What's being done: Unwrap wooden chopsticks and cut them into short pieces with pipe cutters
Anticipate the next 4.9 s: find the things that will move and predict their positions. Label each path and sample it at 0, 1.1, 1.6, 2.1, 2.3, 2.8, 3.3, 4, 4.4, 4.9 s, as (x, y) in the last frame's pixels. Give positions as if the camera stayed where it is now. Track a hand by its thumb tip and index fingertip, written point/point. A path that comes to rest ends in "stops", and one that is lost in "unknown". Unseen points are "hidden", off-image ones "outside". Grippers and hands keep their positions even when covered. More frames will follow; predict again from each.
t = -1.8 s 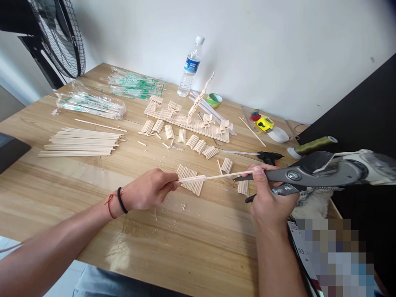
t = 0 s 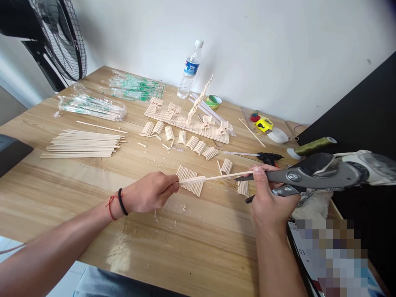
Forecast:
gray pipe cutter: (295, 177) (274, 177) (276, 177) (278, 179) (279, 179) (280, 177) (246, 184) (255, 200) (251, 191) (245, 209)
wooden measuring stick with end blocks: (183, 181) (182, 181) (184, 179) (184, 181) (185, 180) (184, 178) (182, 170) (195, 194) stops
wooden chopstick: (225, 176) (223, 174) (224, 174) (225, 174) (226, 174) (226, 173) (222, 153) (248, 181) (238, 179) (246, 184)
left hand: (177, 186)/(173, 196) (179, 184)/(170, 194) (179, 182)/(167, 190) (179, 183)/(168, 191) (179, 183)/(168, 190) (178, 181)/(166, 188) (180, 174)/(167, 187) (193, 197)/(181, 207) (196, 204)/(182, 207) (194, 197)/(181, 209)
right hand: (256, 166)/(253, 170) (233, 171)/(251, 168) (234, 171)/(252, 168) (237, 170)/(257, 165) (237, 170)/(257, 166) (253, 168)/(252, 163) (227, 175)/(226, 174) (214, 186)/(210, 185) (213, 182)/(209, 185) (207, 191)/(205, 190)

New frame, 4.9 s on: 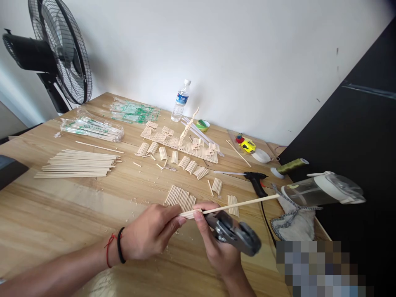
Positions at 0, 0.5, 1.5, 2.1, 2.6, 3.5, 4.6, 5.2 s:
gray pipe cutter: (230, 231) (218, 214) (203, 221) (200, 216) (208, 205) (175, 217) (216, 213) (236, 204)
wooden measuring stick with end blocks: (184, 215) (175, 208) (180, 214) (182, 216) (169, 187) (156, 201) stops
wooden chopstick: (230, 206) (237, 209) (243, 221) (240, 217) (222, 192) (183, 187) (194, 207) (206, 202)
left hand: (185, 218)/(173, 231) (175, 209)/(166, 220) (178, 214)/(171, 226) (179, 217)/(174, 228) (168, 188)/(162, 201) (181, 206)/(177, 219) (180, 205)/(171, 222) (160, 191)/(163, 187)
right hand: (196, 212)/(194, 212) (209, 202)/(210, 194) (204, 200)/(201, 199) (196, 201)/(200, 212) (205, 204)/(207, 211) (183, 219)/(180, 215) (195, 210)/(188, 203) (211, 198)/(205, 209)

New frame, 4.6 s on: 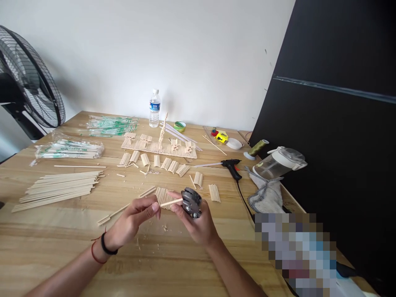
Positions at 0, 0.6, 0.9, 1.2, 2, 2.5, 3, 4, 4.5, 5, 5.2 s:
gray pipe cutter: (191, 203) (206, 191) (205, 190) (204, 188) (200, 187) (198, 188) (196, 187) (201, 186) stops
wooden chopstick: (173, 202) (183, 196) (182, 195) (183, 195) (182, 195) (180, 197) (179, 196) (181, 195) stops
short wooden chopstick piece: hidden (152, 187) (151, 195) (148, 200) (156, 195) (155, 196) (154, 192) stops
clear plastic wrapper scrap: (154, 172) (154, 172) (154, 172) (154, 172) (154, 172) (154, 172) (154, 172) (154, 172) (153, 173) (100, 153) hidden
left hand: (160, 203)/(156, 221) (145, 196)/(148, 192) (146, 198)/(152, 185) (140, 208)/(153, 189) (148, 200)/(157, 185) (149, 203)/(158, 185) (151, 198)/(163, 184) (153, 193)/(156, 196) (152, 191)/(155, 196) (101, 158)/(104, 170) (132, 174)/(135, 166)
right hand: (173, 205)/(167, 200) (185, 191)/(184, 202) (184, 191)/(185, 203) (185, 190)/(187, 202) (183, 190)/(185, 203) (182, 191)/(183, 204) (179, 192)/(182, 203) (182, 190)/(183, 200) stops

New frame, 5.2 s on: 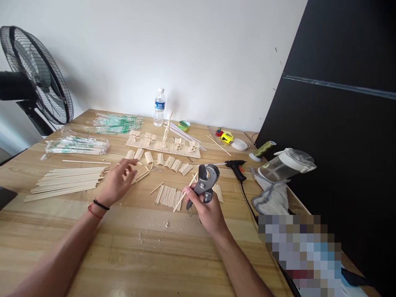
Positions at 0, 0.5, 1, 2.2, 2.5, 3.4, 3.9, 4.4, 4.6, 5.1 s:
wooden measuring stick with end blocks: (136, 180) (136, 180) (136, 180) (136, 180) (136, 180) (136, 180) (136, 180) (136, 180) (138, 179) (147, 187)
left hand: (135, 170)/(139, 163) (150, 196)/(165, 181) (158, 205)/(169, 178) (157, 201)/(165, 185) (157, 201)/(166, 185) (158, 203)/(168, 186) (160, 200)/(169, 185) (156, 191)/(164, 187) (140, 174)/(138, 169) (153, 185)/(147, 187)
right hand: (186, 187)/(186, 198) (187, 187)/(188, 199) (187, 186)/(188, 197) (187, 186)/(189, 197) (186, 186)/(189, 198) (185, 187)/(187, 197) (185, 187)/(187, 197) (187, 186)/(189, 198) (187, 186)/(189, 199) (189, 185)/(187, 189)

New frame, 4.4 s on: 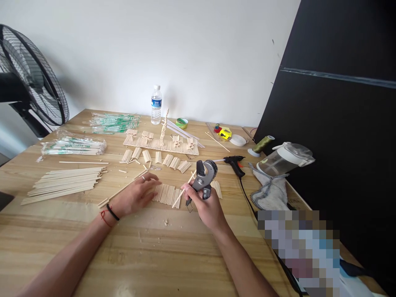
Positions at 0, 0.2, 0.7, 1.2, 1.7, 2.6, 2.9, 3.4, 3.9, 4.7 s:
gray pipe cutter: (203, 180) (204, 180) (208, 176) (205, 178) (199, 180) (201, 195) (186, 192) (180, 202) (175, 196) (166, 205)
wooden measuring stick with end blocks: (124, 188) (137, 178) (145, 185) (162, 200) (163, 201) (156, 196) (157, 197) (159, 203) (161, 199) (134, 189)
wooden chopstick: (184, 190) (184, 190) (183, 187) (179, 189) (178, 190) (174, 184) (179, 188) (183, 197) (178, 186) (161, 189)
left hand: (155, 189)/(162, 185) (138, 172)/(137, 168) (151, 184)/(146, 186) (167, 201)/(165, 202) (169, 203)/(170, 202) (162, 196)/(153, 213) (162, 200)/(155, 216) (163, 206)/(159, 220) (162, 203)/(156, 217) (160, 191)/(168, 196)
right hand: (185, 183)/(188, 195) (185, 183)/(188, 196) (187, 182)/(186, 186) (184, 184)/(182, 186) (180, 186)/(179, 189) (187, 192)/(186, 191) (189, 194)/(183, 186) (184, 191)/(179, 189) (185, 196)/(181, 195) (172, 208)/(171, 202)

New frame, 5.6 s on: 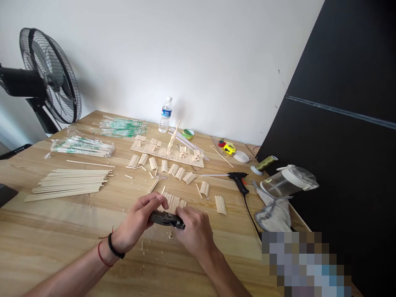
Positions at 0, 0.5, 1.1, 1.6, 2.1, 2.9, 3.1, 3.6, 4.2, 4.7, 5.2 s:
gray pipe cutter: (166, 219) (192, 216) (203, 206) (221, 192) (215, 190) (201, 196) (199, 196) (199, 196) (197, 197) (203, 195) (203, 195)
wooden chopstick: (162, 194) (177, 208) (183, 219) (200, 203) (201, 202) (192, 213) (189, 212) stops
left hand: (165, 195)/(164, 210) (178, 215)/(173, 228) (170, 216)/(173, 218) (154, 200)/(163, 186) (146, 206)/(162, 194) (153, 204)/(163, 194) (155, 206)/(163, 197) (157, 206)/(163, 198) (156, 207)/(165, 196) (134, 179)/(134, 176) (107, 172)/(108, 172)
right hand: (180, 220)/(176, 221) (178, 215)/(176, 220) (186, 207)/(186, 215) (204, 192)/(204, 201) (203, 193)/(205, 201) (192, 204)/(199, 212) (191, 202)/(198, 212) (190, 201)/(193, 207) (189, 201)/(190, 211) (192, 196)/(192, 203) (192, 197)/(192, 206)

